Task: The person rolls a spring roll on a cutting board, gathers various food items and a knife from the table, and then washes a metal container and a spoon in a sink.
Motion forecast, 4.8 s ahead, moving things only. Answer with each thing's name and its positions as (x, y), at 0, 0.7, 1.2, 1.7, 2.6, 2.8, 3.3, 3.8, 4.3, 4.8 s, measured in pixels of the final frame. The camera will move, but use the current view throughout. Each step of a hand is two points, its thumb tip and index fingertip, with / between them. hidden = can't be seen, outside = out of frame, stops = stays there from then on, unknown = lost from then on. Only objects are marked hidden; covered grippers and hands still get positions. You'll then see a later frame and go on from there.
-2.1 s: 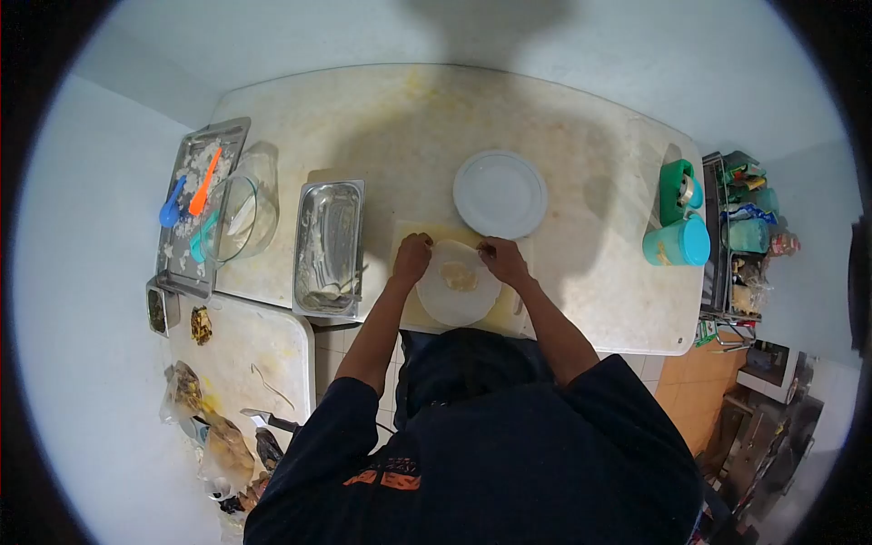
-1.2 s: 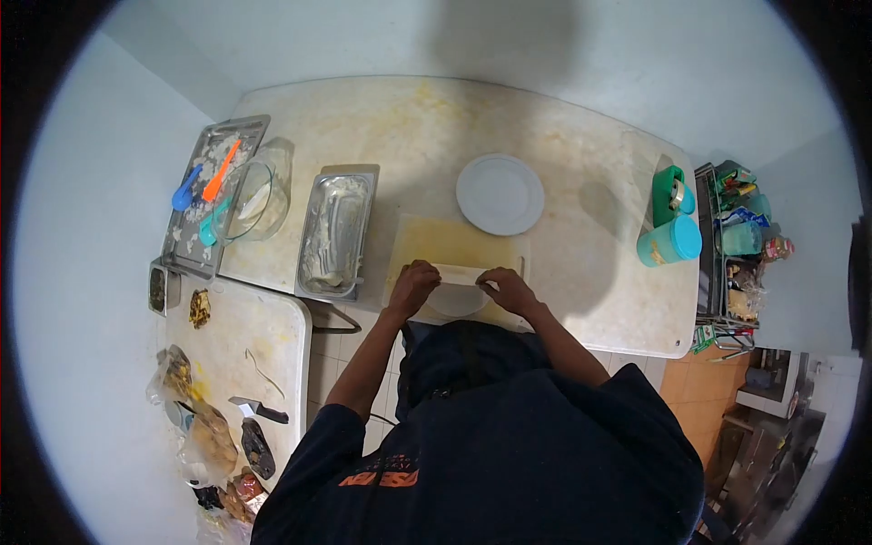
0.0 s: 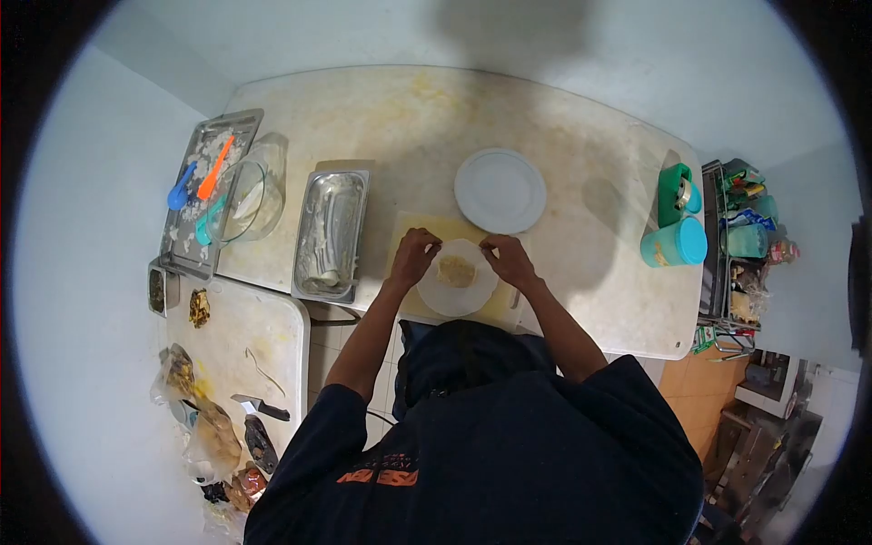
left hand: (438, 248)/(438, 245) (431, 299)/(433, 297) (438, 298)/(446, 279) (452, 305)/(449, 271) (439, 295)/(427, 266) (422, 281)/(416, 258) (422, 274)/(420, 267) (423, 274)/(418, 267) (428, 289)/(427, 281) (433, 291)/(432, 288)
right hand: (485, 250)/(484, 246) (481, 297)/(479, 294) (477, 289)/(471, 274) (458, 301)/(457, 271) (479, 297)/(487, 270) (497, 276)/(497, 263) (492, 277)/(493, 270) (491, 275)/(493, 267) (491, 285)/(488, 280) (465, 303)/(467, 300)

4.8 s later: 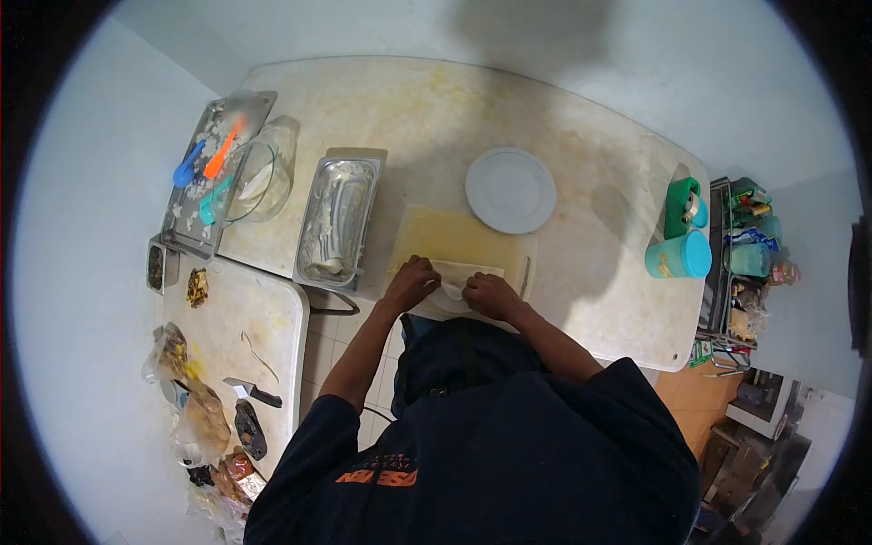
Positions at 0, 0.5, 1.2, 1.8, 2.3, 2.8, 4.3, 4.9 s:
spring roll wrapper with filling: (455, 283) (462, 277) (455, 285) (456, 287) (459, 288) (467, 287) (475, 282) (466, 280)
left hand: (437, 286)/(437, 282) (444, 252)/(440, 250) (436, 276)/(437, 270) (431, 283)/(413, 271) (434, 285)/(423, 274) (450, 292)/(454, 283) (468, 308)/(472, 294) (465, 305)/(465, 296)
right hand: (469, 300)/(471, 297) (476, 251)/(480, 249) (470, 282)/(472, 281) (435, 257)/(428, 255) (441, 264)/(437, 262) (467, 267)/(463, 265) (495, 275)/(497, 269) (470, 256)/(467, 254)

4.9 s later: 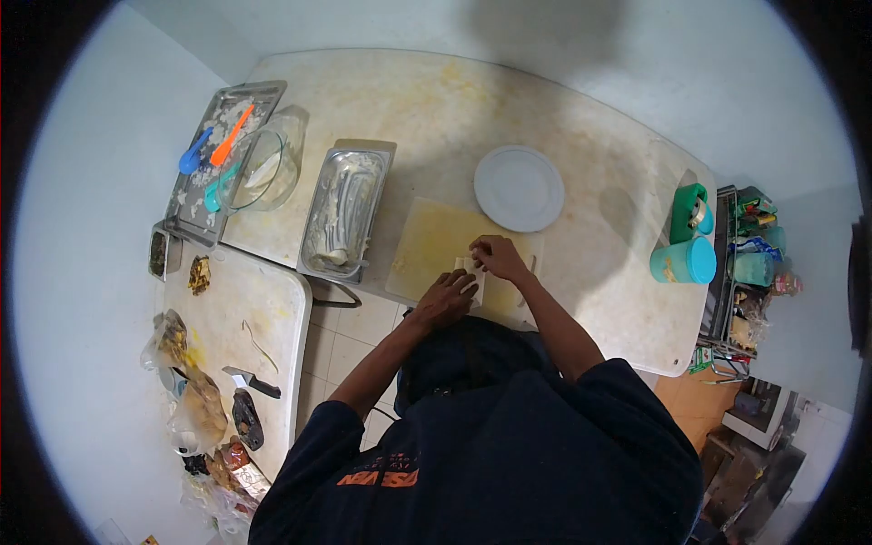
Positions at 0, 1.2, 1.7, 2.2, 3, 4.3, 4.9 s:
left hand: (470, 301)/(470, 292) (467, 275)/(467, 259) (467, 267)/(467, 257) (462, 290)/(466, 287) (459, 289)/(448, 278) (466, 297)/(463, 279) (453, 270)/(450, 263)
right hand: (476, 252)/(473, 250) (474, 275)/(478, 260) (481, 266)/(480, 257) (491, 287)/(486, 280) (488, 283)/(493, 290) (479, 291)/(483, 278) (478, 256)/(474, 255)

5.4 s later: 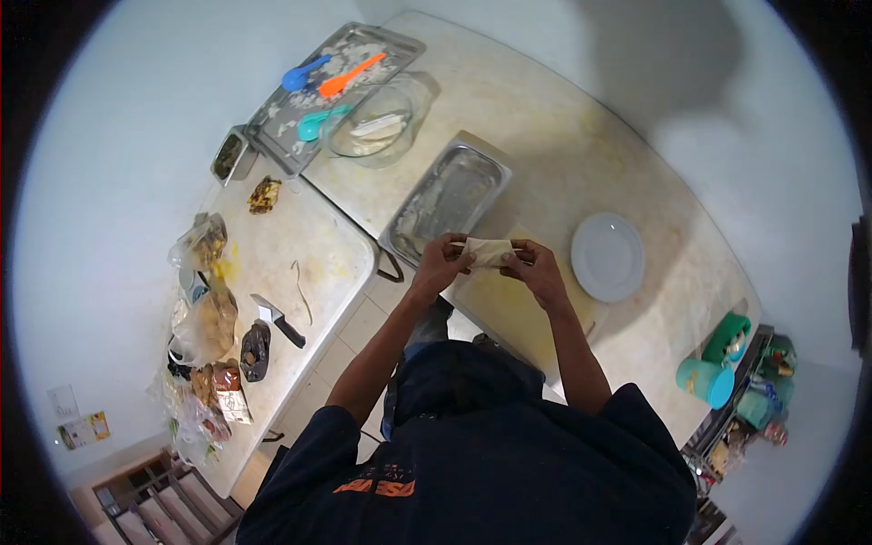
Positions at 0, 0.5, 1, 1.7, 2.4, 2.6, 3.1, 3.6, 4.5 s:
spring roll wrapper with filling: (488, 253) (373, 136) (375, 121) (385, 120) (377, 123) stops
left hand: (476, 255)/(469, 240) (357, 135)/(355, 125) (356, 131)/(354, 117) (375, 125)/(373, 111) (398, 124)/(387, 99) (429, 179)/(425, 156) (490, 293)/(493, 284) (425, 293)/(422, 289) (338, 260)/(338, 260)
right hand: (507, 256)/(506, 246) (384, 126)/(391, 123) (393, 121)/(395, 114) (452, 157)/(455, 153) (564, 286)/(569, 281) (570, 341)/(579, 335) (583, 297)/(579, 296) (490, 304)/(487, 305) (455, 240)/(452, 239)

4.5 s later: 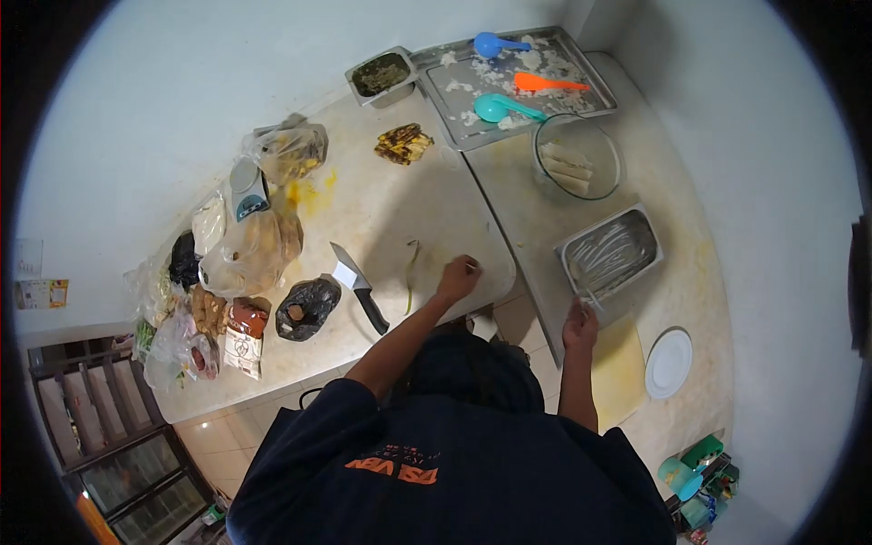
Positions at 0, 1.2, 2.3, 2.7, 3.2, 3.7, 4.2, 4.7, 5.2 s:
small black plastic bag: (307, 308) (307, 308) (306, 311) (306, 310) (274, 313) (277, 309) (287, 309) (256, 307) (289, 307)
thin strip of banana peel: (410, 274) (450, 270) (442, 255) stops
left hand: (481, 270)/(475, 267) (363, 319)/(364, 316) (286, 348)/(285, 340) (284, 330)/(278, 323) (241, 314)/(243, 309) (242, 316)/(240, 310) (246, 321)/(243, 314) (243, 340)/(231, 320) (272, 334)/(271, 322)
right hand: (587, 304)/(581, 301) (444, 290)/(444, 296) (295, 322)/(290, 305) (290, 317)/(298, 304) (259, 314)/(265, 310) (274, 327)/(272, 307) (292, 327)/(286, 315) (237, 327)/(238, 295) (283, 317)/(263, 314)

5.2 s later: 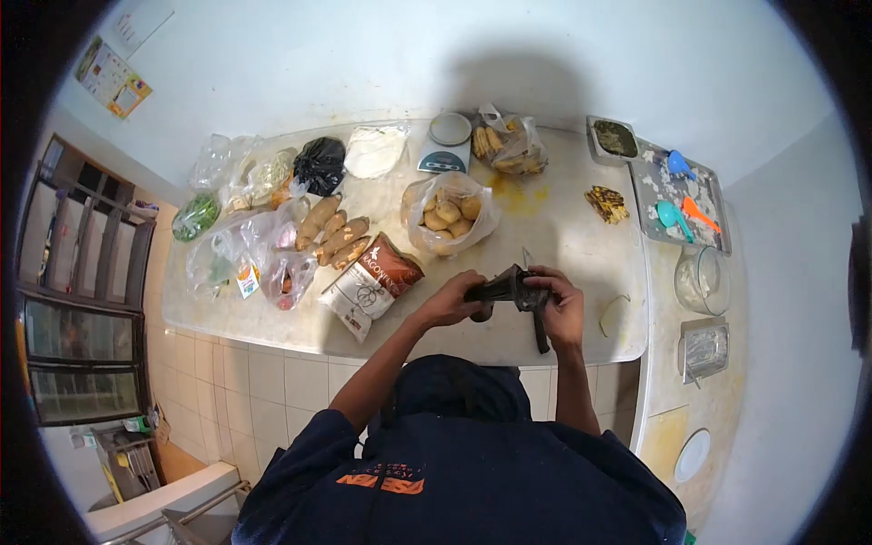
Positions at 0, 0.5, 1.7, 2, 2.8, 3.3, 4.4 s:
small black plastic bag: (510, 289) (535, 290) (585, 327) (602, 329) (634, 325) (617, 310) (355, 270)
left hand: (482, 306)/(487, 293) (485, 298)/(497, 273) (559, 326)/(555, 321) (577, 318)/(574, 319) (615, 322)/(601, 296) (619, 336)/(597, 290) (349, 311)/(348, 281)
right hand: (544, 298)/(528, 284) (543, 307)/(545, 289) (576, 319)/(578, 306) (587, 329)/(587, 318) (607, 316)/(598, 307) (597, 307)/(595, 292) (380, 260)/(370, 269)

